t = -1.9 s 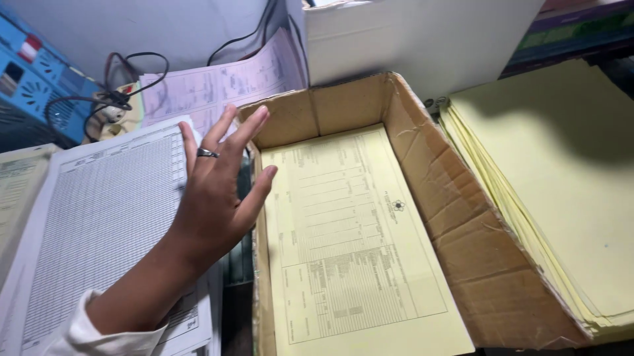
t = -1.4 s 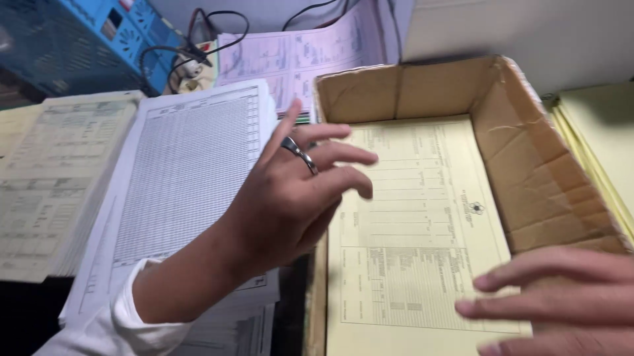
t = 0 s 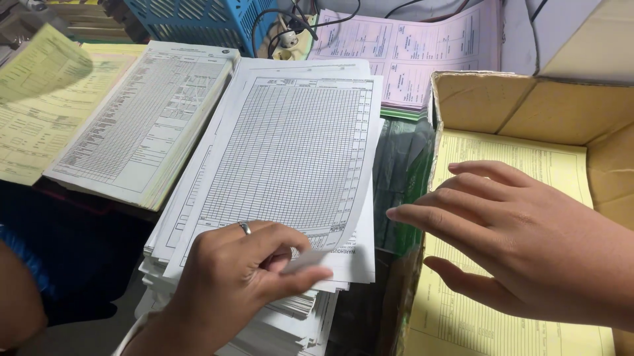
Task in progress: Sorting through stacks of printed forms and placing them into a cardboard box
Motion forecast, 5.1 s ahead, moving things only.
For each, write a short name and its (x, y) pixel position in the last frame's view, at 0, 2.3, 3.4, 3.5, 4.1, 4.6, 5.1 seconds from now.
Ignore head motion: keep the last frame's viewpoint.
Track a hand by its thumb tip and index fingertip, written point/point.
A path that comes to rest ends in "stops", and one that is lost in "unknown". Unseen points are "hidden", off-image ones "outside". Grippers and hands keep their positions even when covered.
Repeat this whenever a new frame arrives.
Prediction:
cardboard box: (535, 203) (535, 203) (556, 250) (558, 252) (560, 255) (558, 248) (551, 245)
white grid form sheet: (282, 168) (486, 248) (555, 270) (555, 270) (502, 255) (538, 221) (551, 211)
stack of yellow and white printed forms: (510, 247) hidden hidden hidden hidden (573, 348) (528, 289)
left hand: (327, 276)/(299, 259) (415, 320)/(414, 305) (531, 243)/(554, 164) (531, 308)/(545, 250) (500, 345)/(498, 337) (505, 330)/(504, 320) (517, 290)/(491, 280)
right hand: (424, 268)/(394, 213) outside/(529, 355) outside/(629, 174) outside/(631, 176) outside/(631, 174) outside outside/(628, 175)

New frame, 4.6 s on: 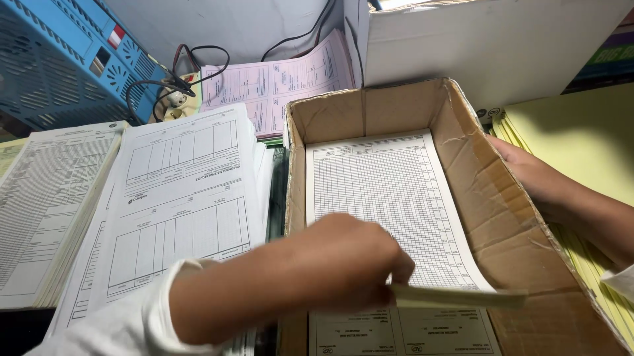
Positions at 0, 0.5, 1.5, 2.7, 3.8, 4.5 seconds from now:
cardboard box: (421, 218) (414, 217) (413, 219) (414, 194) stops
white grid form sheet: (384, 203) (380, 193) (379, 190) (433, 254) stops
plain yellow sheet: (584, 143) (584, 143) (584, 143) (584, 143) outside outside
stack of yellow and white printed forms: (441, 297) (393, 260) (387, 263) hidden hidden hidden
left hand: (387, 302)/(386, 294) (373, 266)/(362, 263) (366, 252)/(336, 253) (389, 236)/(416, 233) outside outside
right hand: (474, 167)/(461, 138) (473, 177)/(454, 144) (468, 179)/(453, 144) (576, 233)/outside outside outside

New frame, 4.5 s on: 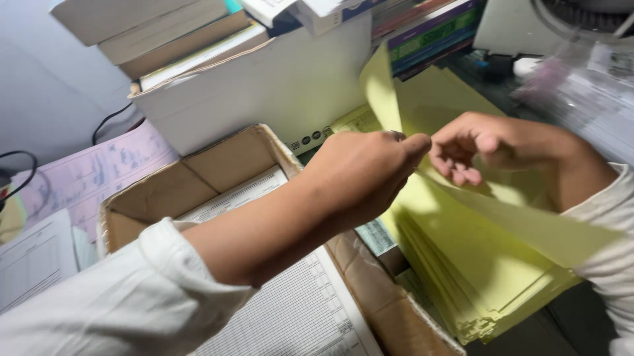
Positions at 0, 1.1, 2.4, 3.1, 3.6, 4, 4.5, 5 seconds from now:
cardboard box: (253, 242) (253, 242) (253, 242) (253, 242) (288, 257) stops
plain yellow sheet: (456, 203) (247, 315) (258, 310) (255, 309) (258, 302) stops
left hand: (401, 165)/(400, 161) (178, 350)/outside outside/(204, 344) outside/(208, 352) outside/(212, 313) outside/(206, 341) stops
right hand: (483, 147)/(448, 177) (311, 294)/(326, 291) (306, 304)/(282, 273) (278, 114)/(269, 119) (294, 139)/(288, 145) (287, 144)/(284, 151) stops

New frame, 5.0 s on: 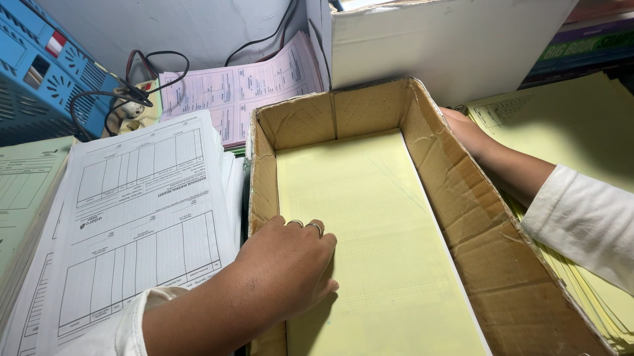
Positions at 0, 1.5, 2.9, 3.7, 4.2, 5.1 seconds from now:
cardboard box: (386, 218) (387, 219) (387, 219) (388, 218) (392, 222) (365, 163)
left hand: (336, 286)/(315, 257) (336, 286)/(314, 257) (336, 287)/(315, 256) (337, 288)/(316, 257) (346, 290)/(346, 243) (305, 308)/(327, 257)
right hand: (427, 111)/(417, 120) (427, 111)/(415, 120) (427, 111)/(415, 120) (426, 111)/(414, 118) (427, 110)/(415, 117) (443, 87)/(443, 87)

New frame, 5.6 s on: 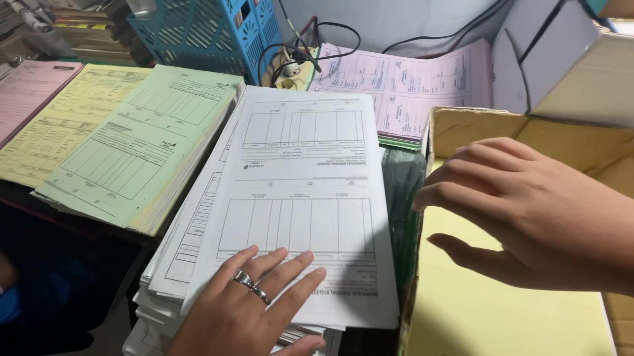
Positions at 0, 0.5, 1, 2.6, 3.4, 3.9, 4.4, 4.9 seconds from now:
white warehouse request form: (297, 188) (291, 193) (287, 217) (301, 214) (548, 249) (478, 281) (495, 279) (532, 290)
left hand: (324, 341)/(319, 274) (280, 280)/(295, 289) (302, 354)/(234, 337) (319, 294)/(319, 294) unknown
right hand: (436, 242)/(422, 208) (397, 290)/(355, 245) (369, 291)/(337, 260) (382, 261)/(363, 248) outside outside outside/(545, 350) outside

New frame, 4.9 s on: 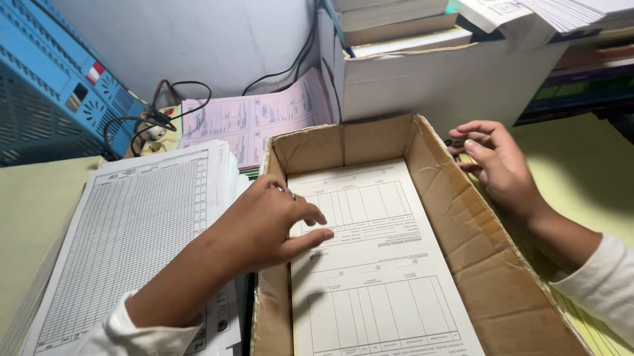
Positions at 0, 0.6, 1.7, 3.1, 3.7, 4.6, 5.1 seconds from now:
cardboard box: (391, 242) (402, 248) stops
left hand: (334, 240)/(323, 228) (367, 282)/(354, 221) (320, 179)/(290, 149) (321, 182)/(284, 150) (322, 182)/(284, 150) stops
right hand: (469, 147)/(457, 135) (448, 163)/(429, 161) (436, 193)/(428, 165) (436, 203)/(428, 168) stops

